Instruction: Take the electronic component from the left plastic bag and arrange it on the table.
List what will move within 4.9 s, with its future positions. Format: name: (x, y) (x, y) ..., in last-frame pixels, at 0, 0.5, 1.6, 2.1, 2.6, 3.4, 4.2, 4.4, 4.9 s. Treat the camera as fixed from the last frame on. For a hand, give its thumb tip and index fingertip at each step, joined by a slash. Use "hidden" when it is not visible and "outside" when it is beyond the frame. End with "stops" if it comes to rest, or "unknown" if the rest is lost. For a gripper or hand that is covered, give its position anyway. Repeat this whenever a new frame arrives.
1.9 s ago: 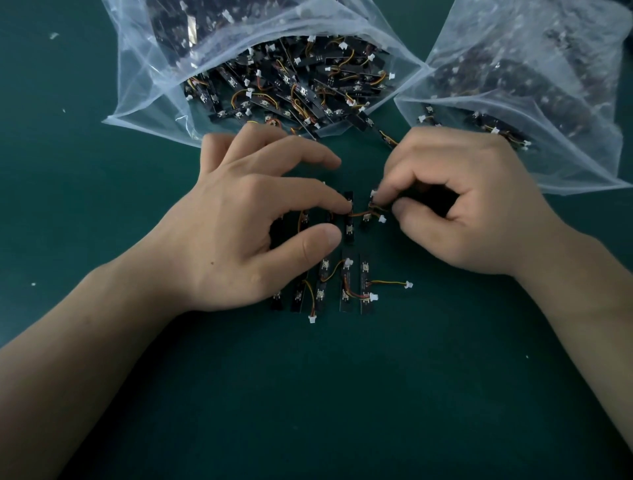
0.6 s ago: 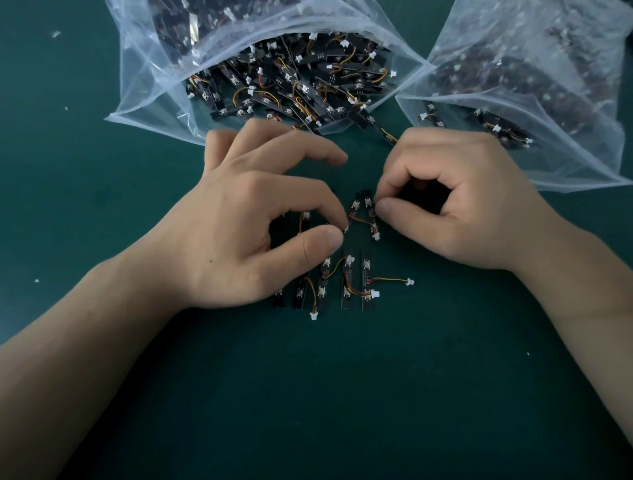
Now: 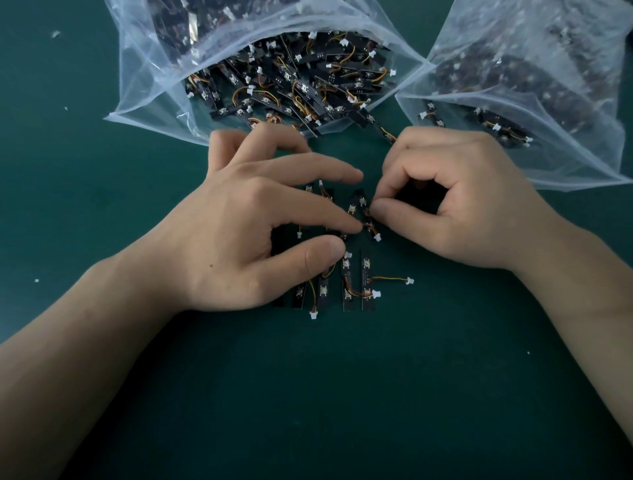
left hand: (345, 236)/(359, 228) (344, 235)/(359, 221) (345, 244)/(360, 226) (344, 250)/(359, 225) (304, 195)/(338, 156) (281, 187)/(319, 161) (287, 183)/(323, 162) (290, 178)/(323, 161) (240, 159)/(266, 163)
right hand: (372, 205)/(382, 210) (376, 208)/(389, 215) (378, 191)/(372, 187) (373, 198)/(360, 192) (383, 174)/(368, 175) (361, 195)/(370, 197) (349, 210)/(352, 196) (350, 209)/(349, 195) (402, 138)/(383, 152)

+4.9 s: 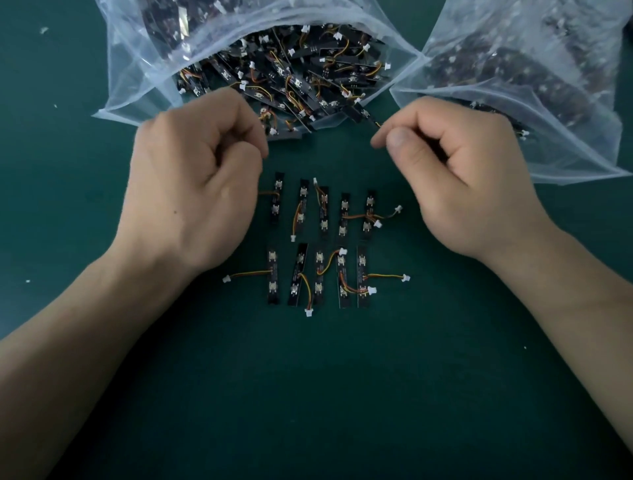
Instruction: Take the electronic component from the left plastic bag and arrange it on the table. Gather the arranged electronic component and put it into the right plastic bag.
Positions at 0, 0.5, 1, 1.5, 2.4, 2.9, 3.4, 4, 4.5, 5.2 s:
bunch of wired black circuit strips: (320, 243) (320, 243) (320, 243) (320, 243) (350, 265) (364, 225) (357, 232) (318, 252) (344, 199) (338, 189)
left hand: (234, 156)/(261, 159) (229, 161)/(236, 181) (232, 157)/(234, 182) (240, 165)/(265, 184) (330, 238)/(355, 242) (357, 262)/(327, 267) (342, 178)/(311, 199) (290, 170)/(307, 194) (299, 174)/(315, 172) (297, 166)/(315, 159)
right hand: (398, 132)/(379, 146) (397, 148)/(372, 153) (396, 148)/(371, 154) (382, 142)/(372, 153) (336, 188)/(344, 174) (359, 171)/(369, 175) (381, 132)/(381, 141) (261, 273)/(339, 217) (325, 205)/(343, 185) (359, 210)/(349, 192)

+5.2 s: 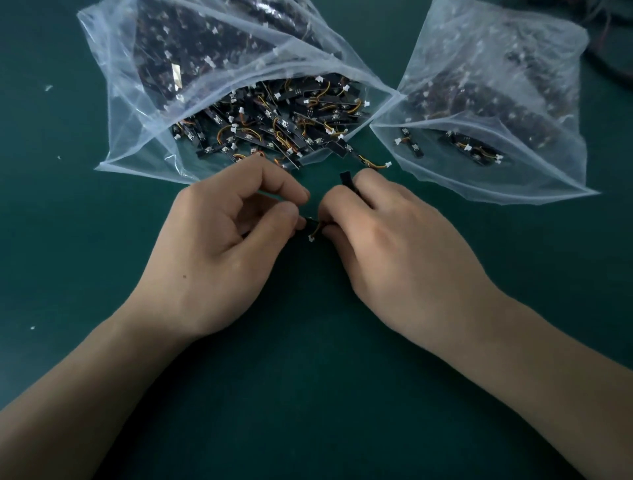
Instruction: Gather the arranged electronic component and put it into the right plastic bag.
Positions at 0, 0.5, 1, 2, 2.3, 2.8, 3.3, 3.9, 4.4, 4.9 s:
bunch of wired black circuit strips: (326, 220) (333, 222) (342, 223) (349, 201) (352, 200) (447, 156) (447, 135) (447, 135) (451, 144) (434, 138)
left hand: (285, 204)/(302, 196) (291, 214)/(307, 201) (292, 221)/(309, 204) (318, 202)/(342, 174) (319, 203)/(341, 170) (322, 203)/(342, 175) (330, 201)/(347, 184) (329, 203)/(348, 190) stops
right hand: (348, 237)/(337, 222) (357, 235)/(343, 226) (368, 221)/(351, 222) (370, 230)/(357, 211) (377, 224)/(364, 210) (449, 153)/(447, 141) (386, 200)/(438, 184) (442, 171)/(436, 172) (455, 175)/(445, 153) (432, 190)/(419, 175)

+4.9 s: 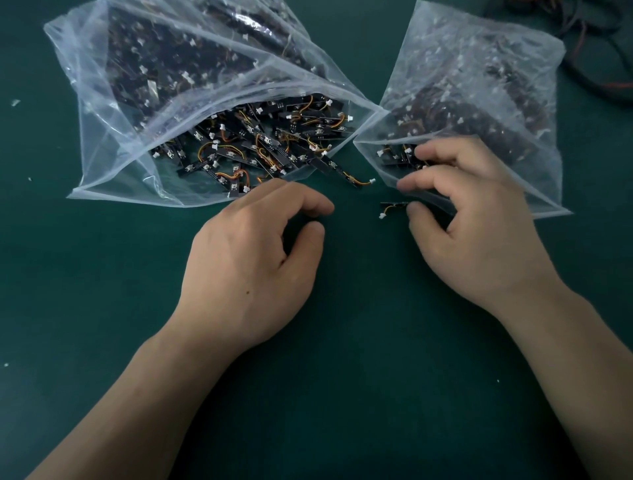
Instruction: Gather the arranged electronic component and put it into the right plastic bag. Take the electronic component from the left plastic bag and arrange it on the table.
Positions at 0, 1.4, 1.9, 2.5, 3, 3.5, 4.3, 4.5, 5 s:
bunch of wired black circuit strips: (415, 159) (455, 144) (449, 155) stops
black circuit strip with orange wire: hidden hidden hidden hidden hidden hidden (278, 251) (288, 272) (297, 292)
black circuit strip with orange wire: hidden hidden hidden hidden hidden (349, 229) (333, 247) (334, 243) (351, 237)
black circuit strip with orange wire: hidden hidden hidden (336, 210) (333, 200) (342, 203) (341, 195) stops
left hand: (312, 224)/(331, 210) (315, 225)/(332, 215) (314, 222)/(331, 212) (285, 220)/(295, 177) (293, 212)/(307, 166) (277, 199)/(305, 176) (250, 252)/(290, 242) (284, 249)/(300, 246) (289, 260)/(311, 242)
right hand: (415, 206)/(403, 191) (389, 191)/(418, 141) (362, 209)/(360, 177) (357, 214)/(352, 205) (340, 249)/(328, 230) (382, 231)/(341, 223) (348, 245)/(349, 227) (346, 242)/(356, 241) (361, 231)/(359, 226)

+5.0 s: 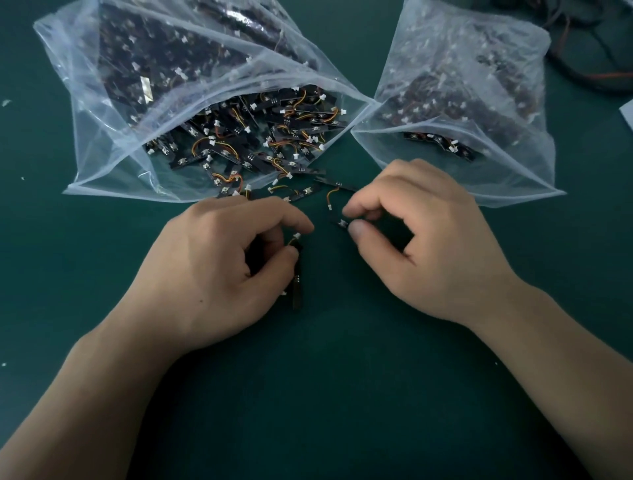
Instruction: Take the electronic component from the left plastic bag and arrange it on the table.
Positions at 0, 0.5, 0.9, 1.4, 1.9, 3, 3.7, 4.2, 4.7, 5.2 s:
black circuit strip with orange wire: (297, 282) hidden hidden hidden hidden (290, 332) (287, 326) stops
black circuit strip with orange wire: (348, 227) (317, 272) (323, 256) (320, 282) (318, 299) (315, 315) (303, 315) stops
black circuit strip with orange wire: hidden (338, 220) (338, 220) (338, 220) (338, 220) hidden (349, 231) (334, 236) (330, 257) (342, 289)
left hand: (287, 251)/(309, 232) (277, 266)/(292, 264) (289, 278)/(306, 267) (291, 279)/(299, 268) (290, 297)/(286, 284) (280, 298)/(288, 305) (266, 270)/(280, 280) (274, 257)/(292, 268) (274, 259)/(295, 268) (275, 262)/(295, 269)
right hand: (358, 221)/(355, 217) (318, 286)/(333, 283) (345, 250)/(330, 254) (326, 286)/(331, 279) (319, 313)/(316, 282) (319, 325)/(313, 294) (370, 234)/(361, 234) (358, 241)/(347, 234) (355, 243)/(325, 228) (364, 274)/(335, 281)

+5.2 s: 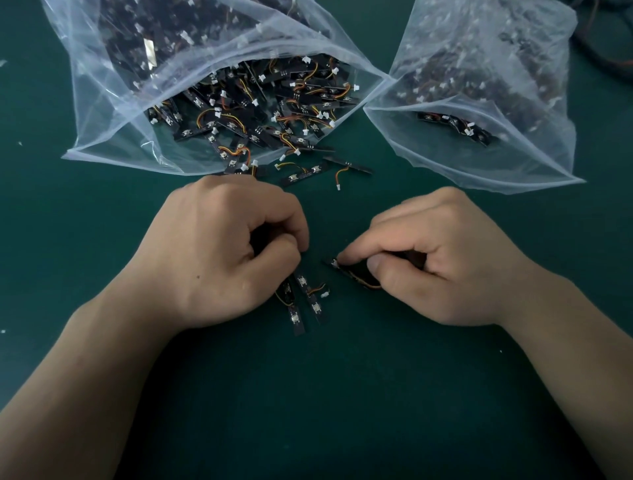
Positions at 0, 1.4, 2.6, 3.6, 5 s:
black circuit strip with orange wire: (348, 271) (330, 284) stops
black circuit strip with orange wire: (349, 165) (349, 165) (369, 210) (353, 285) (352, 284)
black circuit strip with yellow wire: (305, 173) (305, 173) (305, 173) (305, 173) (377, 221)
left hand: (281, 240)/(301, 248) (289, 241)/(306, 249) (289, 243)/(304, 252) (281, 228)/(298, 242) (275, 195)/(299, 206)
right hand: (372, 256)/(341, 263) (335, 286)/(338, 276) (386, 205)/(360, 183) (351, 272)/(347, 255) (385, 233)/(378, 225)

